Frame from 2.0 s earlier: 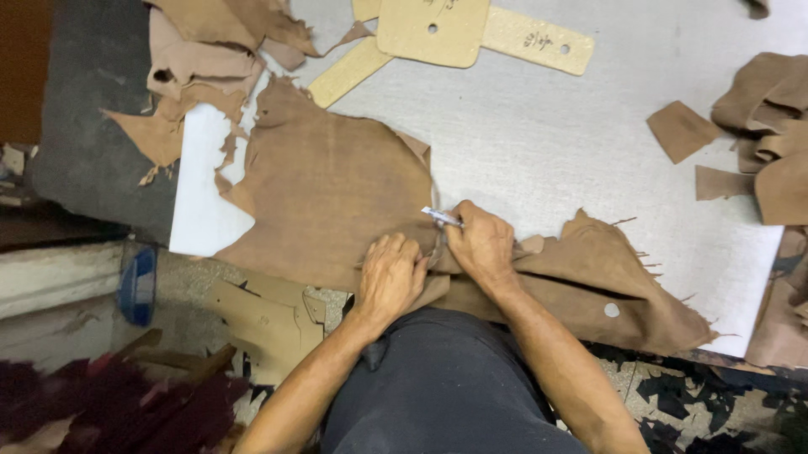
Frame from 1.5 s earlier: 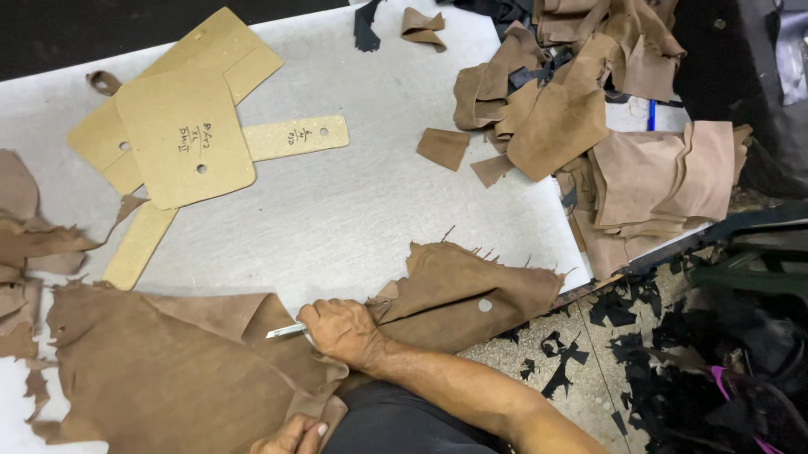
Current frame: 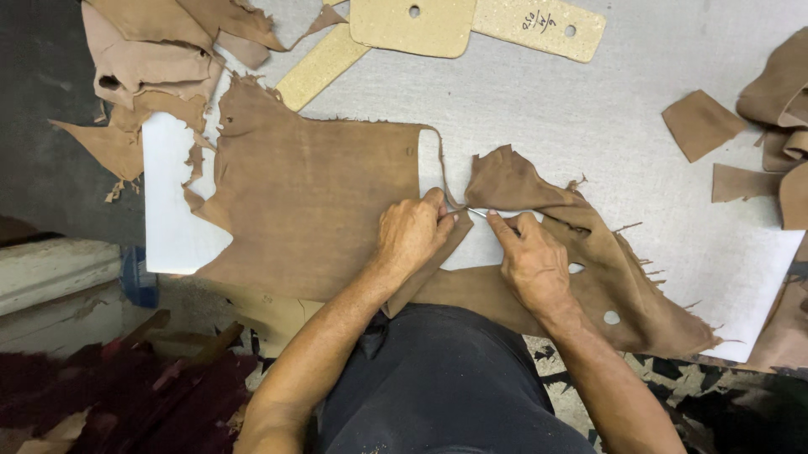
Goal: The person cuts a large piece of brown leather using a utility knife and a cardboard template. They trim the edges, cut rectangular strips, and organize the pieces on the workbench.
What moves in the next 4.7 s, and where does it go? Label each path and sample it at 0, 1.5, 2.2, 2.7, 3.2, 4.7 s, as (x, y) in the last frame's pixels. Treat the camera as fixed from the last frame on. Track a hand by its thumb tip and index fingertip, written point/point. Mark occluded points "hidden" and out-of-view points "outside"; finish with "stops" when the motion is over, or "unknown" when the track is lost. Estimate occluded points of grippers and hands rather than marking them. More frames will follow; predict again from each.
large brown leather hide: (360, 227) (128, 260) (128, 260) (128, 260) (128, 260) outside
silver utility knife: (490, 217) hidden (441, 189) (384, 244) (446, 292) (771, 349)
cut brown leather panel: (429, 259) (311, 222) (292, 212) (349, 206) hidden hidden
cut brown leather panel: hidden (689, 179) (419, 228) (341, 226) (299, 229) outside
left hand: (454, 217)/(439, 214) (241, 187)/(225, 172) (340, 268)/(313, 252) (269, 189)/(257, 182) (258, 200)/(241, 194) (615, 274)/(623, 267)
right hand: (515, 242)/(490, 215) (677, 188)/(689, 180) (430, 208)/(444, 185) (377, 256)/(397, 252) (435, 294)/(445, 290) (743, 324)/(747, 321)

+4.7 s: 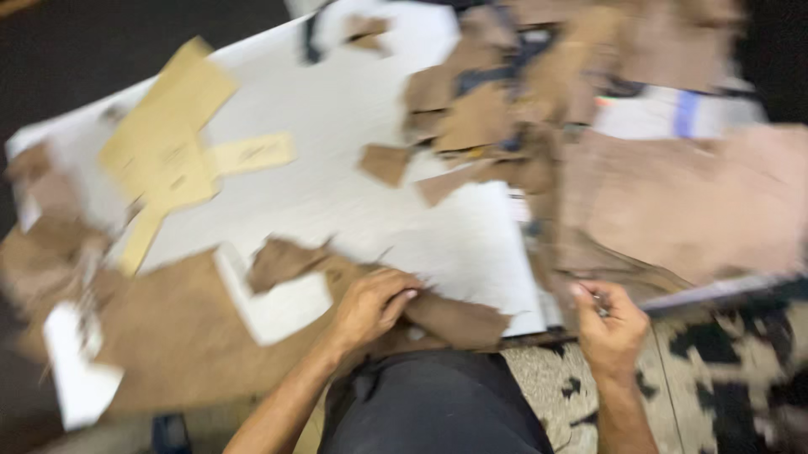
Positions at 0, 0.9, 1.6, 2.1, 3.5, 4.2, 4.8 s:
large brown leather hide: (215, 347) (193, 336) outside outside (301, 353) (205, 423) (170, 283)
silver utility knife: (598, 301) (447, 174) stops
left hand: (413, 293)/(420, 284) (233, 396)/(203, 370) outside (13, 435)/outside (224, 418)/(225, 414) outside (73, 171)/(59, 172)
right hand: (578, 287)/(583, 282) (440, 283)/(442, 264) (202, 376)/(195, 359) (151, 320)/(172, 294) (362, 294)/(372, 273) (325, 385)/(328, 389) (375, 104)/(382, 71)

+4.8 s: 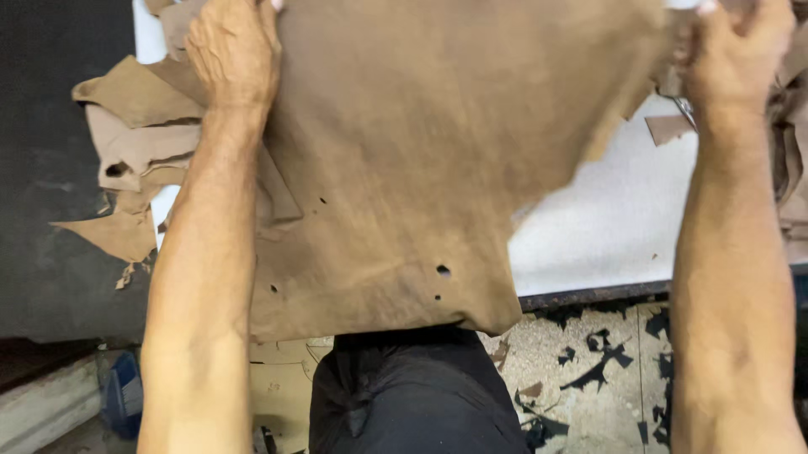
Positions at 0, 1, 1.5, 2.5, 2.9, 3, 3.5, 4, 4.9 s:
large brown leather hide: (417, 164) (363, 192) (378, 207) hidden hidden hidden (387, 166) (388, 186) (422, 227)
left hand: outside (54, 156)/(67, 169) (127, 200)/(116, 207) unknown
right hand: (705, 12)/outside (535, 212)/(539, 216) (647, 252)/(654, 256) unknown

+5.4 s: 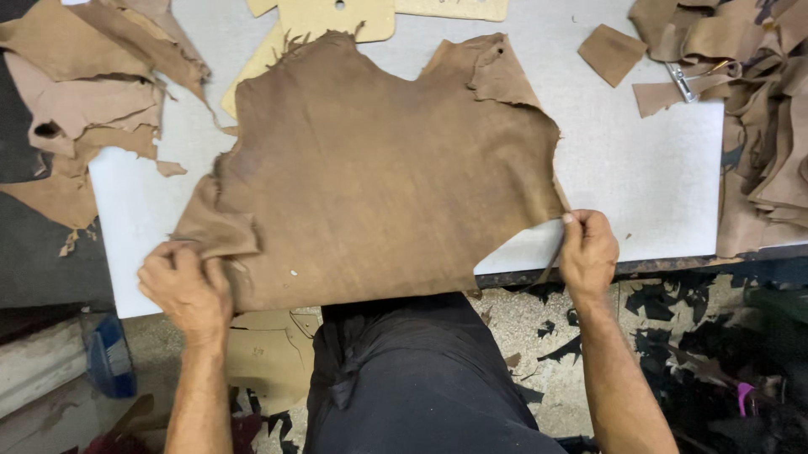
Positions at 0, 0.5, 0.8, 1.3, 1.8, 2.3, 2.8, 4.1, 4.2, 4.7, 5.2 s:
large brown leather hide: (385, 189) (355, 206) (357, 212) (354, 205) (383, 192) (379, 197) (369, 188) (293, 194) (293, 194) (293, 194) (313, 196)
long rectangular cardboard template: (260, 6) (260, 6) (260, 6) (260, 6) (260, 6) outside hidden (425, 161) (427, 164) (233, 160) (448, 150)
left hand: (204, 252)/(192, 249) (91, 220)/(37, 216) (323, 168)/(307, 143) (428, 103)/(413, 98) (406, 39)/(408, 14) outside unknown
right hand: (573, 212)/(572, 217) (569, 250)/(575, 250) (509, 191)/(524, 162) (543, 110)/(550, 107) (541, 81)/(553, 84) (541, 95)/(553, 97) (540, 72)/(549, 77) (538, 202)/(547, 187) (516, 195)/(528, 173) (496, 248)/(487, 238) (559, 199)/(559, 187)

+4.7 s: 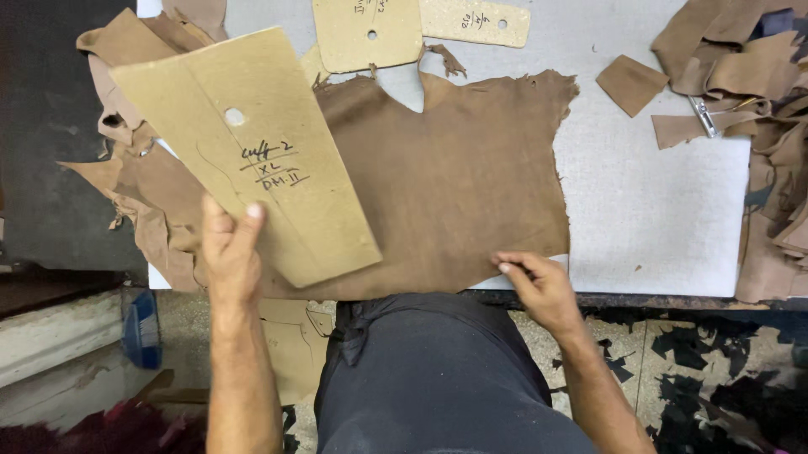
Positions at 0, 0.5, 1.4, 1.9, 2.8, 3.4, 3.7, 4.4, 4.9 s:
large brown leather hide: (404, 202) (326, 196) (375, 224) (375, 224) (375, 224) (324, 193) (303, 185) stops
long rectangular cardboard template: (259, 158) (458, 166) (441, 167) (441, 161) (436, 162) (434, 156) (434, 156) (446, 163) (444, 163)
left hand: (262, 203)/(251, 176) (403, 155)/(394, 124) (365, 228)/(350, 189) (363, 231)/(346, 193) (368, 245)/(349, 203) (469, 212)/(454, 153) (469, 211)/(453, 154) (386, 242)/(361, 196) (383, 232)/(359, 191)
right hand: (503, 266)/(496, 256) (570, 224)/(571, 211) (588, 195)/(597, 177) (546, 199)/(548, 182) (548, 184)/(547, 167) (567, 93)/(582, 93) (559, 155)/(566, 133) (545, 197)/(551, 172) (543, 194)/(548, 168)

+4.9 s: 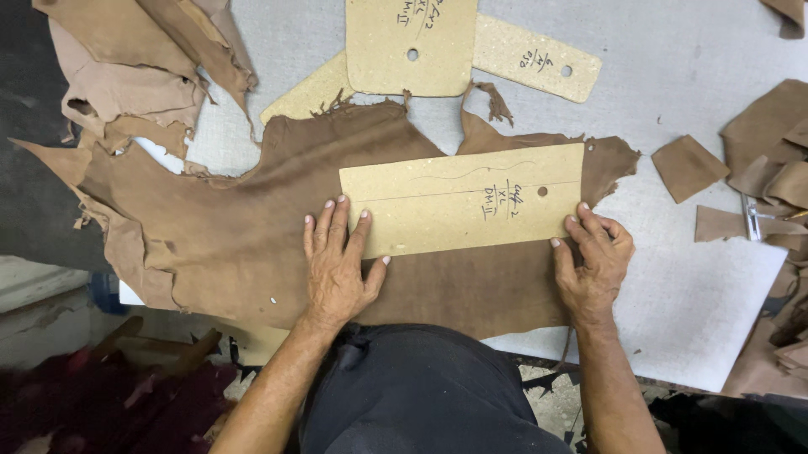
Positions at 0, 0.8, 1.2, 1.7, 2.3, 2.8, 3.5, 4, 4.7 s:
large brown leather hide: (297, 227) (320, 225) (334, 234) stops
silver utility knife: (751, 218) (751, 218) (751, 218) (751, 218) (735, 218) (723, 217) (543, 171) (386, 163) (640, 159)
left hand: (385, 259)/(365, 213) (475, 249)/(476, 197) (391, 259)/(383, 203) (383, 247)/(373, 199) (375, 240)/(354, 192) (464, 245)/(458, 191) (477, 243)/(468, 189) (479, 244)/(471, 206) (493, 242)/(474, 188)
right hand: (558, 245)/(570, 222) (480, 137)/(476, 120) (560, 241)/(569, 220) (562, 228)/(562, 214) (678, 204)/(700, 178) (726, 248)/(743, 230) (569, 199)/(565, 166) (430, 168)/(397, 151) (647, 177)/(646, 154)

